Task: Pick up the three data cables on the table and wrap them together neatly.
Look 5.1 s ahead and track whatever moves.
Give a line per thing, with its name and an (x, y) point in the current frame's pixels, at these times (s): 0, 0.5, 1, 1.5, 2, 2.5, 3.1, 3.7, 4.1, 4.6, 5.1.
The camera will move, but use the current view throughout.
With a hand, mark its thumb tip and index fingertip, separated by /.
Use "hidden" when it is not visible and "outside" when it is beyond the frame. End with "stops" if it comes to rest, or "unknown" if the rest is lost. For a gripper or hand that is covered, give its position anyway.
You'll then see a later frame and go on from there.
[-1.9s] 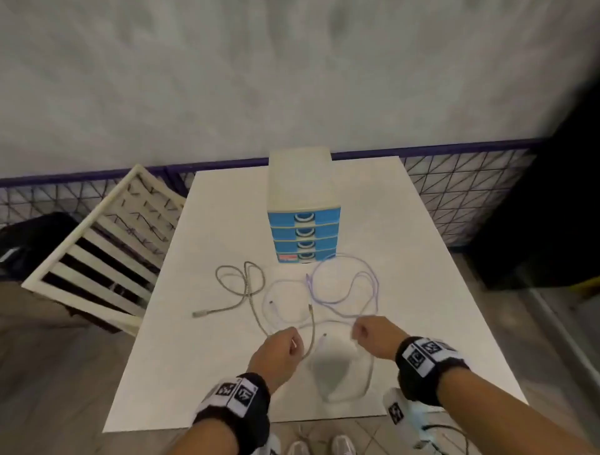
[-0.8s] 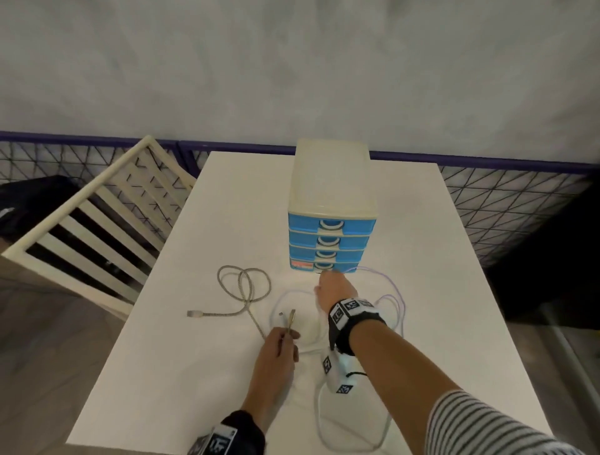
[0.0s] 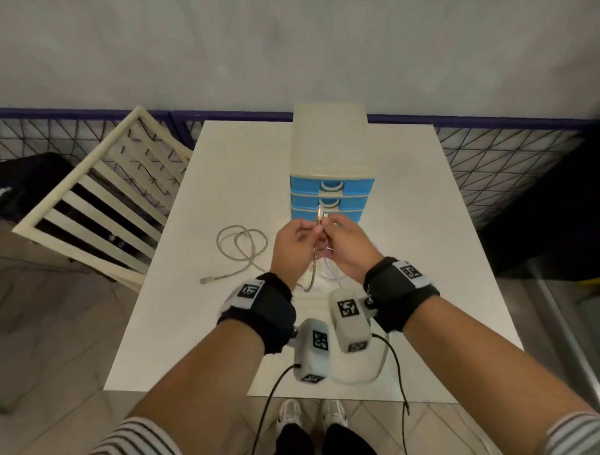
bunch of data cables (beige, purple, white): (317, 263) (322, 263) (316, 264) (299, 261) (314, 271) (329, 274) (344, 267) (336, 276) (327, 279) (320, 280) (324, 267)
left hand: (319, 226)/(321, 229) (289, 237)/(289, 250) (218, 284)/(211, 278) (287, 245)/(275, 233) (313, 217)/(304, 216) (255, 241)/(264, 242) (296, 278)/(279, 276) (284, 267)/(282, 263) (282, 247)/(289, 248) (307, 242)/(310, 235) (310, 220)/(316, 217)
right hand: (324, 218)/(315, 221) (325, 216)/(315, 221) (317, 216)/(307, 224) (290, 229)/(284, 237) (307, 218)/(290, 223) (353, 216)/(344, 225) (341, 220)/(332, 230) (334, 225)/(326, 233) (327, 226)/(325, 236) (314, 233)/(303, 245) (317, 215)/(301, 215)

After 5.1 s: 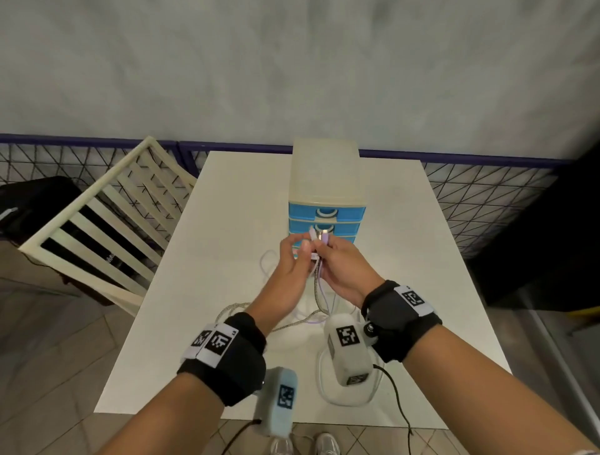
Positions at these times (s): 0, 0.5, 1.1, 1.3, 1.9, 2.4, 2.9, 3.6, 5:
bunch of data cables (beige, purple, white): (319, 286) (325, 287) (324, 301) (324, 289) (331, 294) (330, 269) (331, 263) (338, 281) (344, 259)
left hand: (306, 241)/(312, 239) (316, 287)/(306, 309) (305, 266)/(294, 280) (321, 253)/(311, 273) (321, 256)/(306, 271) (319, 263)/(314, 284) (332, 264)/(339, 261) (325, 290)/(315, 308) (316, 264)/(308, 272)
right hand: (313, 237)/(299, 238) (351, 216)/(337, 217) (338, 234)/(327, 248) (312, 253)/(301, 261) (316, 261)/(315, 282) (340, 242)/(339, 251) (315, 234)/(308, 247) (360, 214)/(354, 231) (330, 249)/(339, 260)

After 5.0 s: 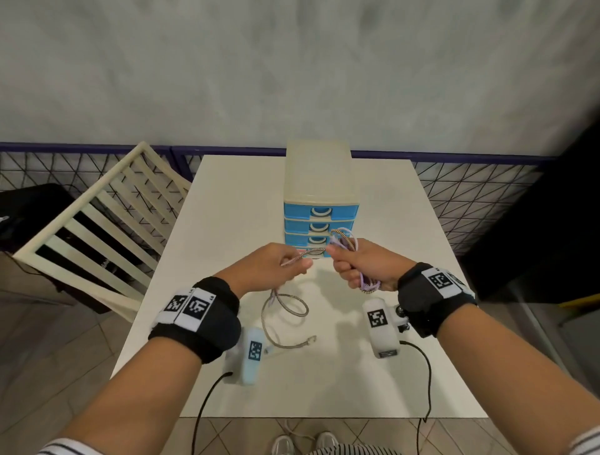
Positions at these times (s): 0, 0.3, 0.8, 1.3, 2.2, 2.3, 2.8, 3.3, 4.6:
bunch of data cables (beige, purple, white): (339, 255) (339, 265) (333, 286) (339, 252) (330, 257) (330, 260) (339, 264) (337, 261) (350, 240)
left hand: (312, 260)/(305, 269) (323, 253)/(323, 271) (332, 257)/(338, 256) (342, 273)/(340, 298) (316, 261)/(311, 257) (317, 261)/(305, 248) (321, 264)/(306, 253) (311, 242)/(310, 261) (325, 265)/(325, 291)
right hand: (326, 245)/(335, 256) (322, 227)/(319, 252) (312, 240)/(300, 256) (339, 218)/(326, 231) (306, 248)/(305, 249) (305, 254)/(304, 253) (316, 258)/(323, 269) (322, 230)/(320, 249) (357, 210)/(345, 217)

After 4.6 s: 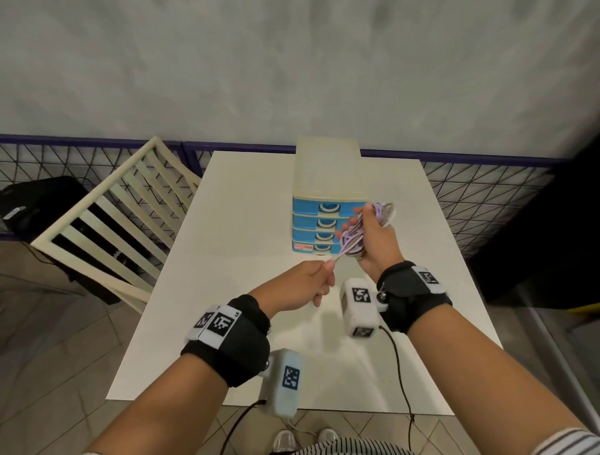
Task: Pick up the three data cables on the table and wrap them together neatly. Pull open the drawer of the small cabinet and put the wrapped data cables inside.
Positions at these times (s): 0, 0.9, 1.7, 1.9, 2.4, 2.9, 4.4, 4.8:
bunch of data cables (beige, purple, white): (358, 235) (343, 262) (332, 245) (330, 239) (346, 250) (356, 276) (349, 223) (351, 221)
left hand: (333, 259)/(332, 284) (347, 275)/(324, 230) (312, 223)/(319, 240) (310, 229)/(322, 244) (338, 238)/(320, 220) (313, 275)/(332, 250) (299, 225)/(310, 194) (297, 208)/(317, 182)
right hand: (365, 206)/(354, 212) (315, 264)/(324, 278) (316, 213)/(310, 232) (309, 212)/(311, 232) (322, 231)/(321, 242) (323, 281)/(330, 275) (329, 230)/(332, 232) (330, 209)/(324, 217)

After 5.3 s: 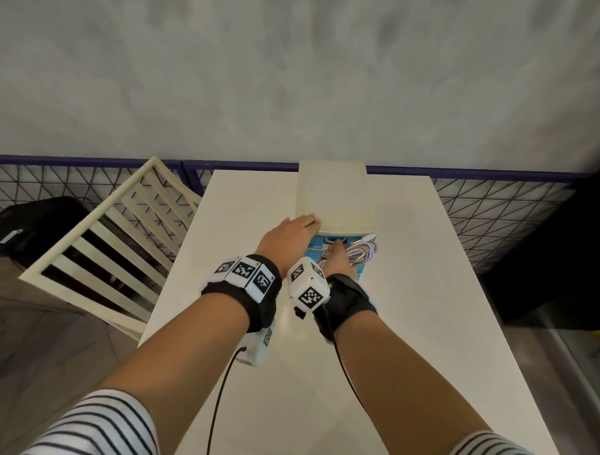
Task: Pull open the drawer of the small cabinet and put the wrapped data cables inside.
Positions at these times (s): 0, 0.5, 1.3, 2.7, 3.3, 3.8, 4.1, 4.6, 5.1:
bunch of data cables (beige, purple, white): (357, 250) (361, 255) (400, 290) (332, 243) (347, 248) (335, 245) (330, 244) (332, 249) (334, 252)
blue plastic drawer: (334, 241) (337, 243) (334, 274) stops
left hand: (299, 242)/(319, 217) (292, 242)/(319, 218) (289, 245)/(320, 217) (301, 248)/(318, 219) (310, 243)/(318, 217) (327, 265)/(325, 248) (323, 268)/(306, 273) (326, 268)/(312, 273) (330, 278)/(314, 275)
right hand: (335, 239)/(327, 252) (330, 243)/(328, 254) (371, 291)/(374, 287) (307, 242)/(353, 240) (324, 245)/(348, 224) (330, 249)/(342, 251) (326, 250)/(336, 256) (319, 254)/(316, 243) (341, 249)/(361, 240)

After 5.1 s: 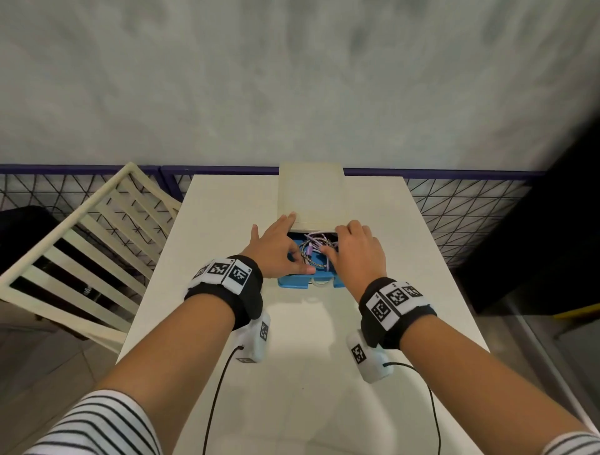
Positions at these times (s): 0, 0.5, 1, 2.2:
bunch of data cables (beige, purple, white): (316, 248) (305, 247) (303, 245) hidden
blue plastic drawer: (316, 265) (316, 265) (308, 253) (316, 239)
left hand: (313, 272)/(298, 271) (310, 278)/(293, 256) (307, 271)/(295, 236) (285, 231)/(296, 227)
right hand: (322, 245)/(340, 235) (314, 247)/(314, 254) (304, 233)/(314, 235) (343, 234)/(339, 227)

